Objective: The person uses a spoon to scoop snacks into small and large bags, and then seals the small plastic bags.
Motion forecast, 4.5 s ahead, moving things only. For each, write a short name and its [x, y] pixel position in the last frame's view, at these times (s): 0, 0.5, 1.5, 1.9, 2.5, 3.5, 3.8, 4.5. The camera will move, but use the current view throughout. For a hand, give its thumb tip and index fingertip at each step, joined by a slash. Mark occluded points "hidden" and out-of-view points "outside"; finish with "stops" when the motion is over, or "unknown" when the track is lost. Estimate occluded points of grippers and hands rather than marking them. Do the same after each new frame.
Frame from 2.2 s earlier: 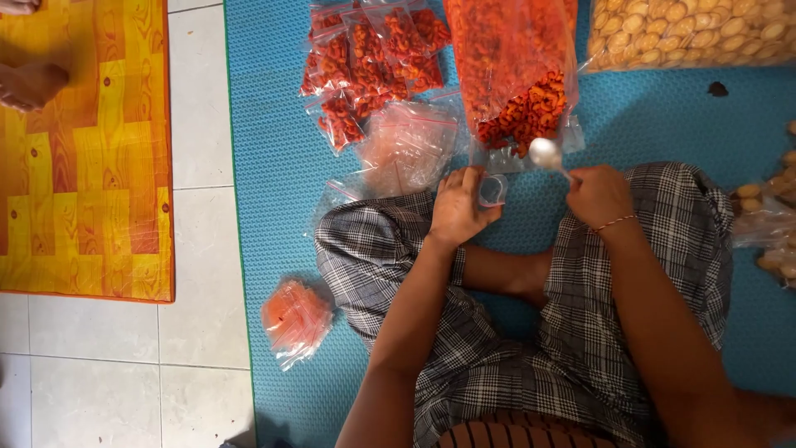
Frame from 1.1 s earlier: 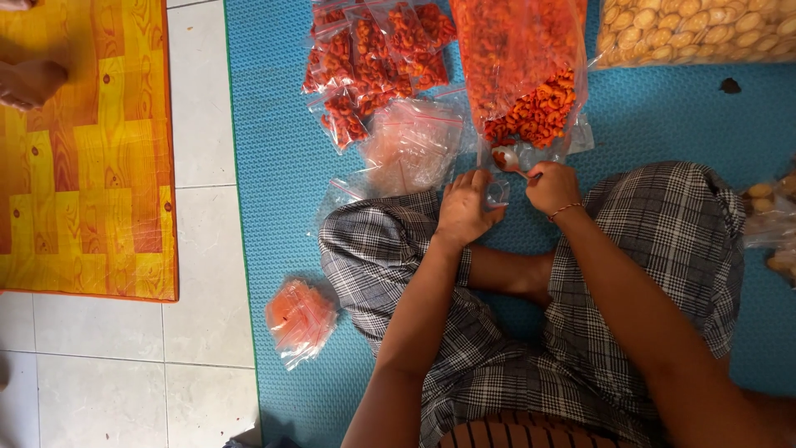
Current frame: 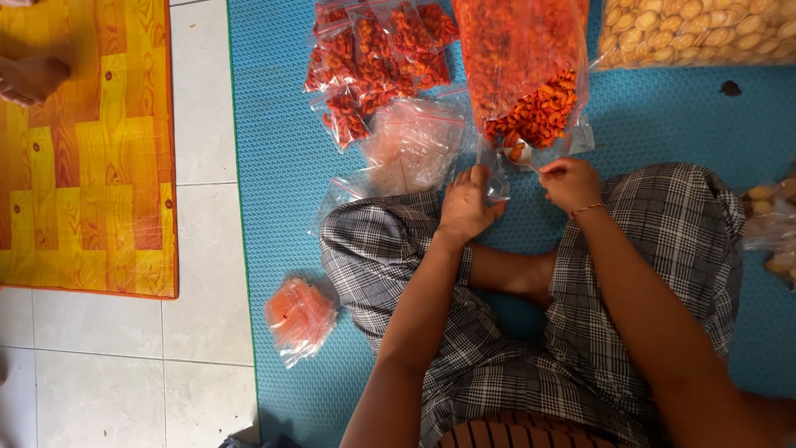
metal spoon: [529, 163] [520, 191] [530, 151] [522, 150] [526, 147] [541, 156] [519, 149] [530, 148]
small clear zip bag: [496, 185] [500, 188] [507, 197] [505, 199] [501, 191] [495, 178] stops
left hand: [505, 207]/[487, 179] [508, 207]/[487, 177] [520, 221]/[502, 182] [515, 223]/[499, 187] [513, 215]/[492, 184] [508, 198]/[481, 168] stops
right hand: [544, 176]/[539, 170] [543, 194]/[538, 192] [543, 158]/[539, 156] [535, 160]/[531, 155] [540, 157]/[537, 153] [563, 162]/[558, 161] [532, 156]/[530, 153] [547, 159]/[546, 152]

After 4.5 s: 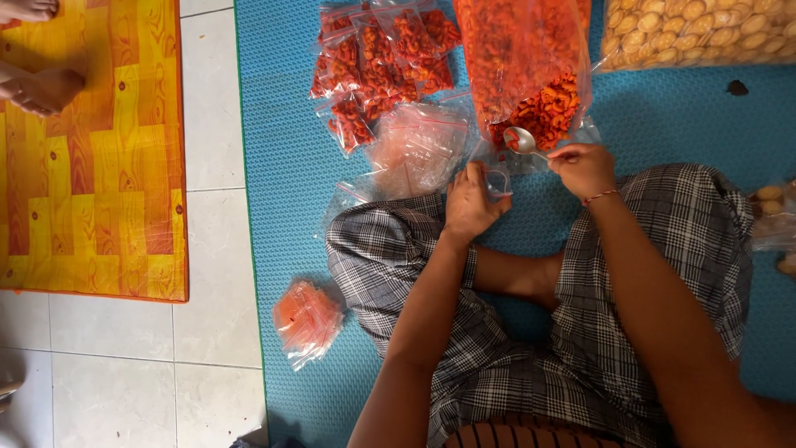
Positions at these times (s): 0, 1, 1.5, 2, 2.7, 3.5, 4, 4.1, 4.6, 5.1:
metal spoon: [534, 149] [533, 157] [534, 157] [523, 167] [539, 121] [548, 129] [566, 132] [562, 139] [533, 162] [550, 142]
small clear zip bag: [498, 182] [499, 184] [499, 183] [499, 181] [512, 193] [511, 166] [511, 161] [510, 160] [508, 164] [507, 156]
left hand: [510, 200]/[485, 172] [516, 202]/[487, 175] [515, 200]/[487, 175] [513, 198]/[486, 172] [526, 213]/[502, 183] [525, 185]/[503, 156] [519, 181]/[504, 148] [519, 178]/[502, 147] [519, 177]/[499, 146] [519, 174]/[497, 144]
right hand: [551, 160]/[549, 153] [548, 167]/[545, 167] [556, 172]/[551, 165] [553, 178]/[546, 172] [548, 138]/[549, 128] [560, 142]/[556, 138] [593, 148]/[586, 137] [592, 157]/[586, 143] [561, 173]/[551, 165] [572, 153]/[564, 150]

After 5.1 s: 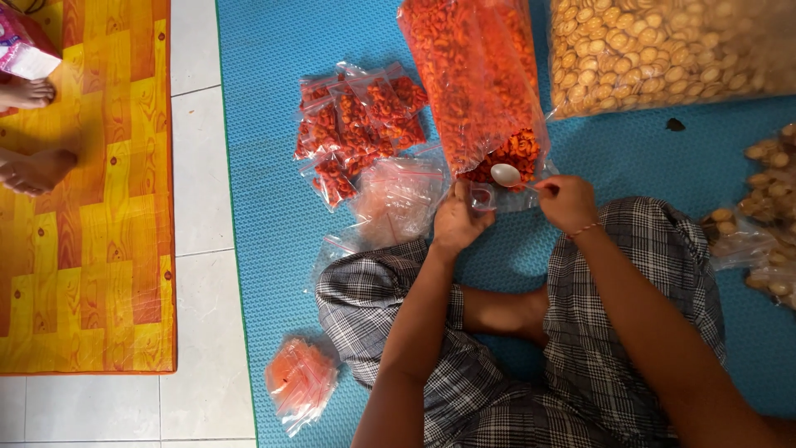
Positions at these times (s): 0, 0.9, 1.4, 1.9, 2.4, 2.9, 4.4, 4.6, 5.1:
metal spoon: [520, 182] [501, 170] [492, 171] [494, 172] [507, 178] [527, 170] [514, 170] stops
right hand: [541, 191]/[533, 188] [519, 180]/[514, 179] [512, 179]/[505, 171] [511, 181]/[506, 175] [533, 187]/[528, 179] [546, 186]/[535, 177] [535, 182]/[529, 174] [530, 187]/[526, 183] [543, 188]/[536, 179]

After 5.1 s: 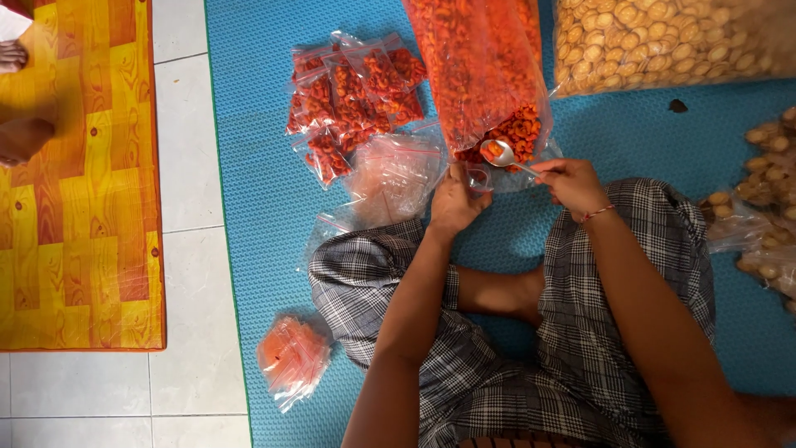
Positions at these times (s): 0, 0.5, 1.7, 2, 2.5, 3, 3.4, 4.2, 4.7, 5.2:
metal spoon: [514, 162] [521, 168] [511, 149] [509, 145] [513, 147] [502, 169] [529, 135] [526, 138] [524, 176] [519, 175]
right hand: [542, 175]/[535, 165] [544, 178]/[535, 171] [530, 163]/[522, 159] [522, 156]/[518, 154] [534, 161]/[531, 154] [531, 180]/[523, 171] [537, 152]/[535, 144] [543, 158]/[538, 146] [555, 193]/[544, 180] [546, 192]/[530, 181]

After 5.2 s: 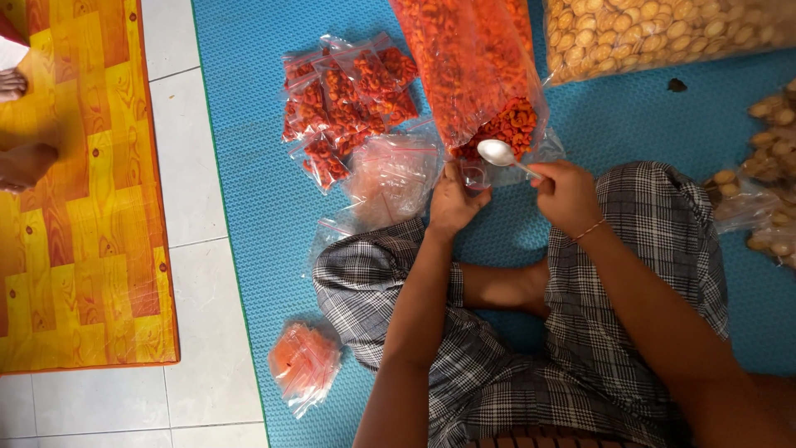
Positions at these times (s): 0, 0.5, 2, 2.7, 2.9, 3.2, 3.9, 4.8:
metal spoon: [514, 162] [506, 182] [501, 167] [490, 180] [496, 167] [532, 148] [532, 158] [515, 161]
small clear zip bag: [474, 178] [468, 191] [479, 200] [472, 199] [471, 195] stops
left hand: [492, 192]/[463, 168] [483, 210]/[463, 182] [494, 219]/[477, 194] [491, 197]/[464, 179] stops
right hand: [542, 178]/[525, 167] [525, 198]/[518, 194] [523, 179]/[513, 172] [520, 191]/[510, 184] [528, 178]/[520, 172] [557, 154]/[552, 143] [566, 147]/[556, 151] [553, 142]/[548, 145]

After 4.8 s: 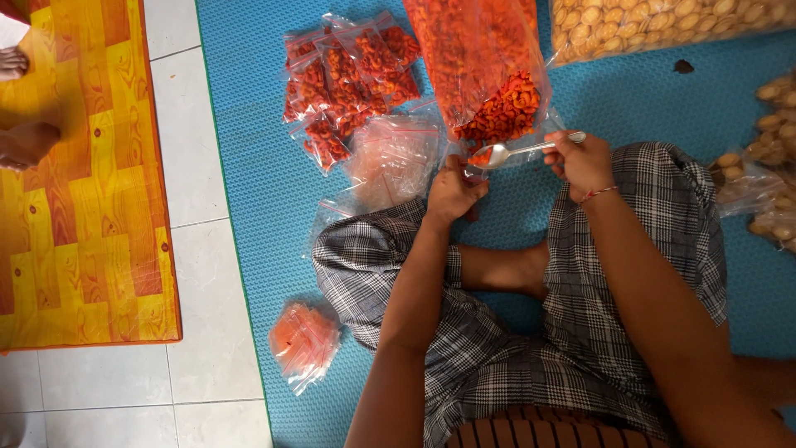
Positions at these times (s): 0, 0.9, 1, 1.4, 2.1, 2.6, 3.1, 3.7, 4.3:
right hand: [558, 132]/[553, 135] [550, 139]/[539, 139] [547, 139]/[536, 140] [559, 141]/[548, 140] [543, 146]/[533, 145] [555, 131]/[543, 134] [546, 128]/[538, 133] [537, 139]/[531, 140] [543, 146]/[533, 144]

